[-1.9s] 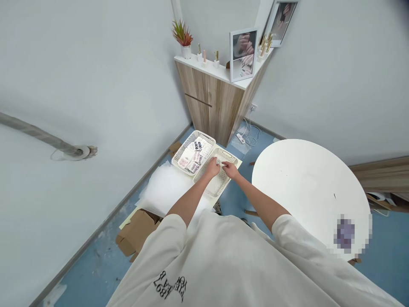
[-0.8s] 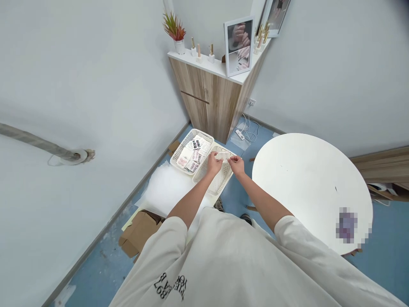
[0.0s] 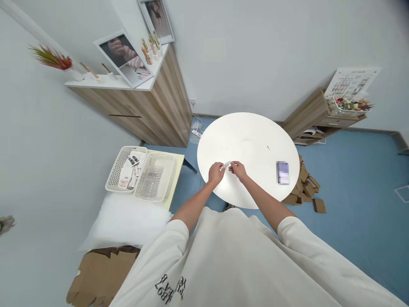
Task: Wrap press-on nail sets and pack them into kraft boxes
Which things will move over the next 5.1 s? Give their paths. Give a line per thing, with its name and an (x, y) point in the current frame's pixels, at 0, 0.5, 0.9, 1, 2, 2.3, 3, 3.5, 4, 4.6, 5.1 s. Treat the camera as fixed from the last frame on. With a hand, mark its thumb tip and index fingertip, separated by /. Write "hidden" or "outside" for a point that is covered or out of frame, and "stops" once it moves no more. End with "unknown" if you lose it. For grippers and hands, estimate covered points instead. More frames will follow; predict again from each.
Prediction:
clear case with press-on nail set: (226, 165) (240, 173) (241, 173) (241, 173) (238, 171) (234, 168) (228, 166) stops
left hand: (224, 169)/(225, 167) (238, 185)/(239, 177) (239, 184)/(240, 176) (238, 184)/(240, 176) (237, 178)/(235, 169) (231, 177)/(233, 169) (218, 185)/(218, 177) (209, 197)/(210, 191) (177, 228)/(179, 219) (144, 238)/(148, 227) (146, 238)/(150, 227)
right hand: (231, 164)/(231, 163) (245, 172)/(244, 170) (249, 175)/(247, 173) (249, 177)/(247, 174) (243, 175)/(241, 171) (236, 178)/(235, 171) (236, 190)/(237, 179) (235, 204)/(234, 197) (215, 220)/(210, 215) (163, 232)/(161, 226) (155, 232)/(154, 223)

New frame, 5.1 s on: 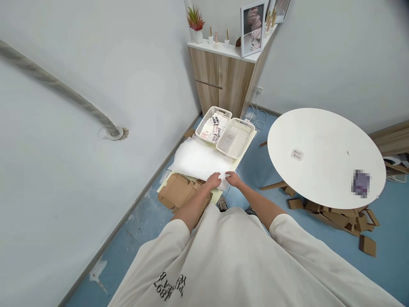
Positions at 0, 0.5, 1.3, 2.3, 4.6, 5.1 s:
white foam wrap sheet: (201, 161) (201, 161) (201, 159) (260, 156) (311, 158) (312, 158)
left hand: (221, 180)/(221, 174) (219, 180)/(220, 175) (217, 178)/(219, 173) (273, 171)/(276, 163) (316, 167)/(319, 162) (314, 172)/(315, 169)
right hand: (227, 178)/(225, 173) (229, 177)/(229, 172) (229, 172)/(227, 171) (311, 164)/(307, 157) (338, 166)/(333, 165) (337, 167)/(335, 165)

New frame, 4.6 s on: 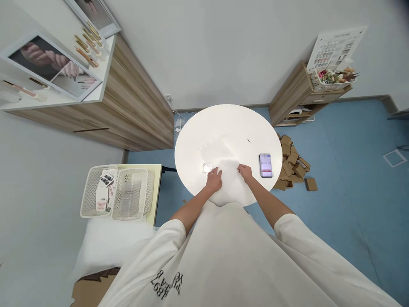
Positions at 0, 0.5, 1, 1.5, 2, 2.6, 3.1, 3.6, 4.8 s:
clear case with press-on nail set: (208, 168) (208, 168) (209, 168) (208, 168) (228, 168) (229, 168) (227, 168) hidden hidden
left hand: (220, 181)/(223, 172) (223, 184)/(226, 178) (204, 173)/(209, 167) (207, 173)/(208, 166) (228, 173)/(229, 166) (229, 174)/(229, 168) (226, 178)/(231, 174) (226, 176)/(231, 168) (224, 173)/(227, 164)
right hand: (239, 167)/(237, 166) (238, 170)/(238, 165) (234, 181)/(230, 176) (237, 185)/(233, 179) (239, 186)/(234, 182) (239, 184)/(235, 184) (236, 167)/(234, 167) (236, 164)/(234, 164) (229, 166)/(228, 165)

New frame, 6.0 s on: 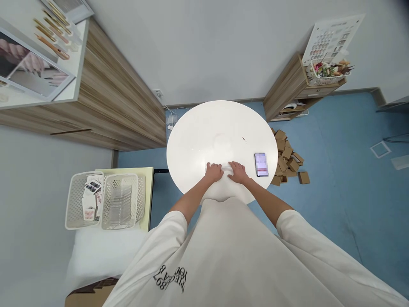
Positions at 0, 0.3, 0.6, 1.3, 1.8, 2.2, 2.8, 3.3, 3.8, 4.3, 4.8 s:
white foam wrap sheet: (222, 164) (224, 163) (224, 163) (219, 164) (216, 163) (213, 163) (212, 160) (217, 157) stops
left hand: (221, 170)/(221, 169) (219, 168)/(221, 158) (220, 171)/(220, 159) (218, 179)/(223, 169) (216, 178)/(222, 169) (207, 173)/(203, 167) unknown
right hand: (229, 176)/(229, 163) (232, 170)/(236, 159) (232, 170)/(235, 162) (229, 164)/(233, 163) (224, 168)/(223, 163) (221, 174)/(219, 165) (223, 175)/(218, 165) (224, 180)/(218, 168) (227, 178)/(222, 168) stops

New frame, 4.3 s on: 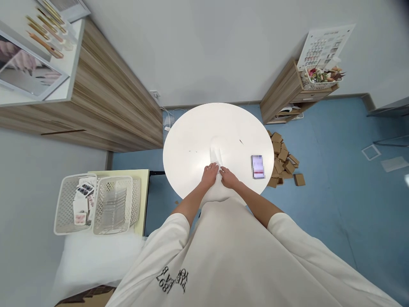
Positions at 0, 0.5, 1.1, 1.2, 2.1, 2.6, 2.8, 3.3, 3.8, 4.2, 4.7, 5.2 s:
white foam wrap sheet: (216, 159) (215, 160) (214, 165) (213, 165) (209, 164) (182, 166) (180, 166) stops
left hand: (215, 176)/(220, 167) (216, 175)/(219, 168) (214, 176)/(214, 171) (212, 174)/(211, 168) (206, 182)/(210, 170) (177, 183)/(181, 170) (175, 183)/(179, 171) (178, 184)/(180, 172) (194, 207)/(191, 195) (196, 240)/(191, 228) (154, 299)/(145, 288) outside
right hand: (224, 179)/(219, 172) (223, 178)/(219, 173) (219, 173)/(216, 171) (218, 169)/(215, 167) (214, 171)/(211, 166) (189, 176)/(184, 167) (186, 176)/(182, 168) (195, 178)/(193, 173) (201, 201)/(197, 194) (201, 233)/(195, 224) (158, 283)/(150, 274) outside

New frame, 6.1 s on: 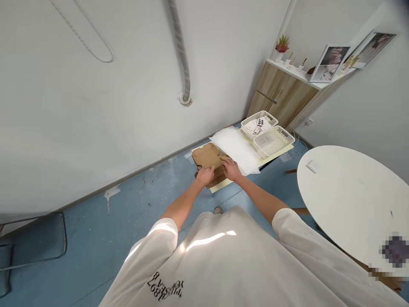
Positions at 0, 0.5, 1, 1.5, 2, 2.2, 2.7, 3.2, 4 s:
flat kraft box blank: (210, 160) (209, 162) (254, 147) (350, 172) (391, 197) (395, 189) (358, 180) (346, 181) (343, 189)
left hand: (212, 172)/(212, 171) (212, 172)/(215, 169) (257, 153)/(263, 147) (359, 178)/(367, 171) (400, 195)/(408, 191) (394, 190)/(405, 187) (352, 189)/(355, 188) (338, 192)/(343, 191) (337, 193)/(341, 193)
right hand: (226, 169)/(221, 162) (224, 164)/(220, 163) (269, 147)/(265, 140) (376, 182)/(372, 170) outside outside (376, 201)/(369, 197) (352, 196)/(347, 193) (361, 210)/(361, 206)

